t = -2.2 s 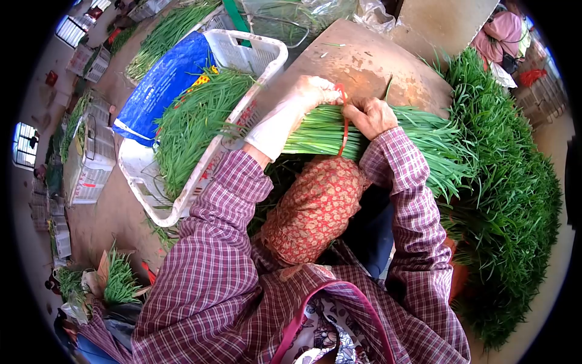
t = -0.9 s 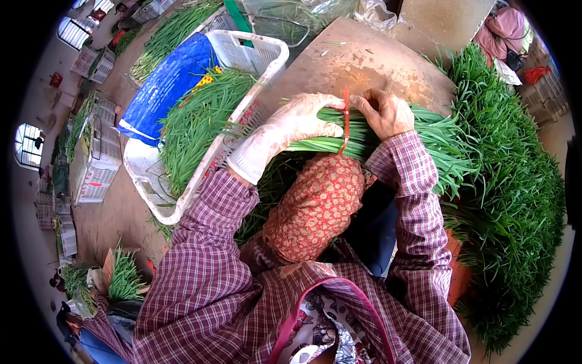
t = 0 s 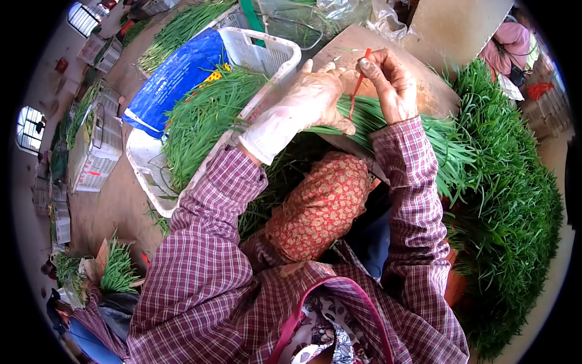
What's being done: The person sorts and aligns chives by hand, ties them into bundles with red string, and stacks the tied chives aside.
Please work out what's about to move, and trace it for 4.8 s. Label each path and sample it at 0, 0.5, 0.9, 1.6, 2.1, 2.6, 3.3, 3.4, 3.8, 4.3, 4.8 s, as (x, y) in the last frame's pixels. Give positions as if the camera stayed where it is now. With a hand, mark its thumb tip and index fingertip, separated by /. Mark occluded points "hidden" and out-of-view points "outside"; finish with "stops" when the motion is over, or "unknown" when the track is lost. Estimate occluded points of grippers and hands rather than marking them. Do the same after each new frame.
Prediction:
thick bundle of chives: (377, 126) (374, 119) (376, 121) (333, 97) (220, 7) (344, 35) (391, 64) (392, 91) (374, 95) (374, 110) (375, 111)
red string tie: (355, 96) (366, 84) (371, 98) (367, 104) (288, 57) (345, 93) (375, 85) (365, 94) (363, 79) (364, 97) (357, 105)
left hand: (354, 126)/(351, 82) (360, 99)/(355, 94) (361, 97)/(358, 97) (257, 140)/(324, 138) (163, 1)/outside (295, 108)/(267, 45) (396, 56)/(360, 15) (380, 89)/(347, 35) (348, 118)/(340, 59) (347, 133)/(348, 82) (351, 125)/(347, 85)
right hand: (360, 63)/(361, 64) (385, 47)/(385, 50) (370, 88)/(373, 90) (403, 54)/(390, 46) (316, 5)/(303, 13) (367, 70)/(361, 72) (400, 97)/(394, 88) (382, 97)/(377, 92) (359, 55)/(355, 57) (373, 65)/(368, 61) (377, 61)/(370, 58)

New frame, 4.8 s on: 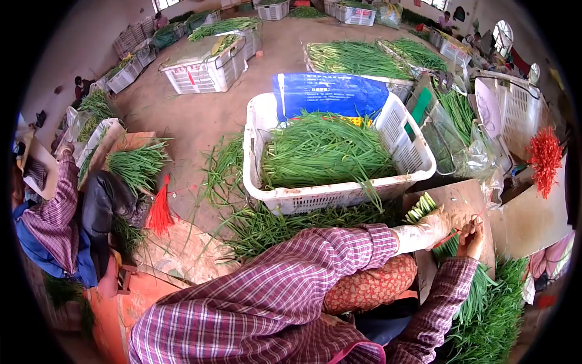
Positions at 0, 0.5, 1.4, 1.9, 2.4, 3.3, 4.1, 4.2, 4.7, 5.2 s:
thick bundle of chives: (450, 250) (453, 259) (458, 165) (371, 132) (358, 136) (355, 136) (354, 140) (356, 141) (357, 143) (357, 147)
red string tie: (446, 239) (446, 251) (431, 185) (355, 170) (343, 175) (341, 180) (348, 183) (349, 182) (347, 182) (347, 187)
left hand: (429, 247)/(447, 220) (434, 244)/(447, 225) (444, 201)/(443, 190) (364, 143)/(375, 147) (334, 141)/(349, 139) (344, 145)/(356, 146) (356, 175)/(355, 156) (355, 175)/(353, 159) (356, 160)/(359, 157) (357, 169)/(353, 155)
right hand: (477, 223)/(475, 217) (432, 263)/(426, 260) (454, 187)/(453, 179) (415, 157)/(420, 145) (388, 150)/(392, 146) (370, 152)/(378, 145) (365, 153)/(371, 150) (374, 145)/(378, 146) (370, 163)/(369, 155) (373, 166)/(373, 158)

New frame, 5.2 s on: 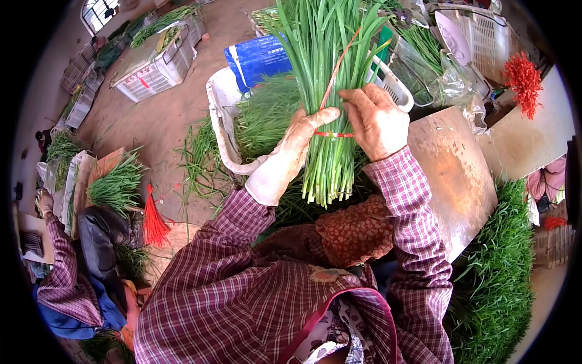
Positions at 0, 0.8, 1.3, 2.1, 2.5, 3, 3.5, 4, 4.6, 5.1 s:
thick bundle of chives: (329, 91) (331, 93) (332, 96) (320, 92) (286, 82) (255, 67) (259, 65) (291, 58) (530, 319) (445, 359)
red string tie: (329, 135) (328, 132) (329, 134) (316, 118) (288, 84) (258, 64) (260, 56) (293, 64) (500, 294) (425, 343)
left hand: (335, 113)/(326, 102) (335, 110)/(328, 99) (337, 113)/(324, 96) (321, 88)/(308, 82) (269, 64)/(280, 61) (243, 60)/(252, 58) (231, 68)/(259, 54) (274, 61)/(293, 51) (503, 285)/(515, 261) (478, 322)/(488, 301)
right hand: (352, 105)/(349, 97) (352, 101)/(349, 91) (351, 106)/(352, 102) (330, 125)/(339, 124) (355, 146)/(351, 135) (353, 171)/(357, 163) (334, 152)/(330, 126) (353, 179)/(352, 164) unknown

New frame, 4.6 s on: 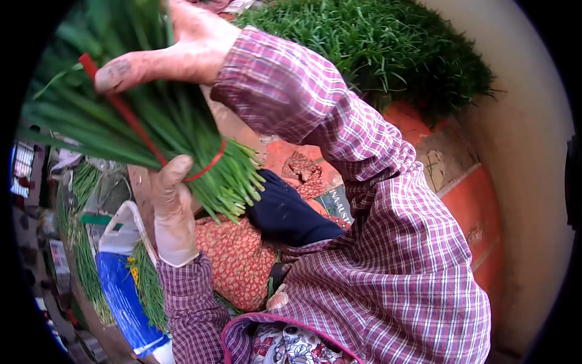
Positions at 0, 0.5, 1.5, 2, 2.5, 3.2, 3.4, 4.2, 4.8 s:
thick bundle of chives: (150, 109) (399, 108) (433, 121) (433, 121) hidden hidden hidden hidden hidden
red string tie: (186, 177) (376, 142) hidden hidden hidden hidden hidden hidden hidden
red string tie: hidden hidden hidden hidden (332, 140) (203, 130) (160, 189) stops
white plastic basket of chives: (132, 278) (132, 278) (132, 278) (132, 278) (132, 278) (161, 296) (165, 294) (167, 306) (170, 312)
left hand: (185, 162)/(172, 125) (294, 126)/(281, 96) (169, 149)/(172, 140) (128, 203)/(128, 192) (122, 283)/(120, 271) (178, 356)/(177, 353) (183, 347)/(179, 346) (179, 343)/(175, 342) (179, 341)/(175, 342)
right hand: (116, 122)/(134, 19) (399, 109)/(409, 100) (445, 128)/(450, 125) (384, 198)/(390, 202) (316, 130)/(315, 130) (164, 121)/(160, 117) (136, 212)/(129, 219) (194, 334)/(185, 334) (205, 316)/(192, 317)

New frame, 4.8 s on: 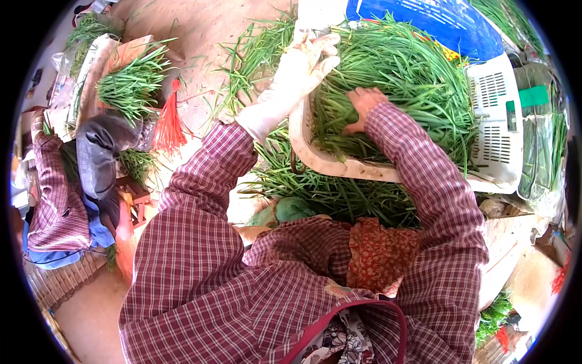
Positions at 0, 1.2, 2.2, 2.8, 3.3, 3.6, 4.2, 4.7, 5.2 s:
white plastic basket of chives: (400, 100) (430, 106) stops
loose handful of chives: (373, 114) (414, 90) (424, 103) (449, 120) (480, 137) (476, 136) (483, 148) (489, 153) (551, 240)
left hand: (334, 60)/(334, 44) (368, 105)/(362, 52) (421, 108)/(420, 92) (421, 138)/(419, 119) (393, 74)/(391, 72) (396, 72)/(392, 72) (354, 53)/(347, 53) (357, 42)/(361, 43) unknown
right hand: (348, 132)/(352, 93) (413, 97)/(420, 79) (416, 81)/(444, 49) (459, 78)/(476, 63) (508, 103)/(523, 98) (502, 100)/(515, 91) (514, 118)/(527, 114) (517, 122)/(534, 116) unknown

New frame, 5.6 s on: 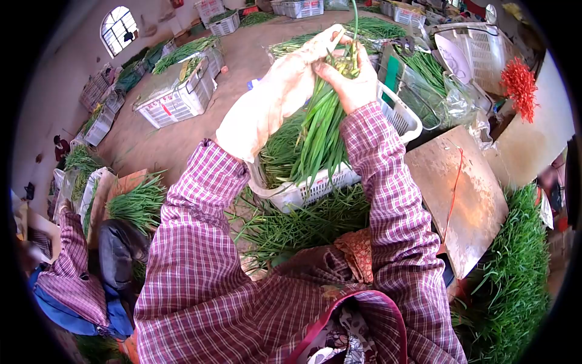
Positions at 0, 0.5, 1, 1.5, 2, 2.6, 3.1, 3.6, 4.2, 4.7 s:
loose handful of chives: (326, 114) (347, 162) (332, 177) (306, 176) (297, 167) (253, 153) (269, 150) (251, 158) (249, 159) (254, 164)
left hand: (327, 34)/(340, 26) (333, 194)/(339, 138) (324, 201)/(339, 186) (305, 192)/(306, 183) (291, 190)/(295, 184) (255, 169)/(261, 174) (279, 173)/(286, 163) (263, 180)/(268, 152) (255, 187)/(265, 158) (260, 187)/(269, 161)
right hand: (317, 63)/(335, 40) (405, 66)/(400, 59) (361, 104)/(360, 96) (328, 142)/(340, 136) (346, 159)/(343, 147) (364, 113)/(360, 110) (300, 121)/(300, 114) (319, 107)/(316, 101) (356, 147)/(355, 136) (355, 127)/(350, 127)

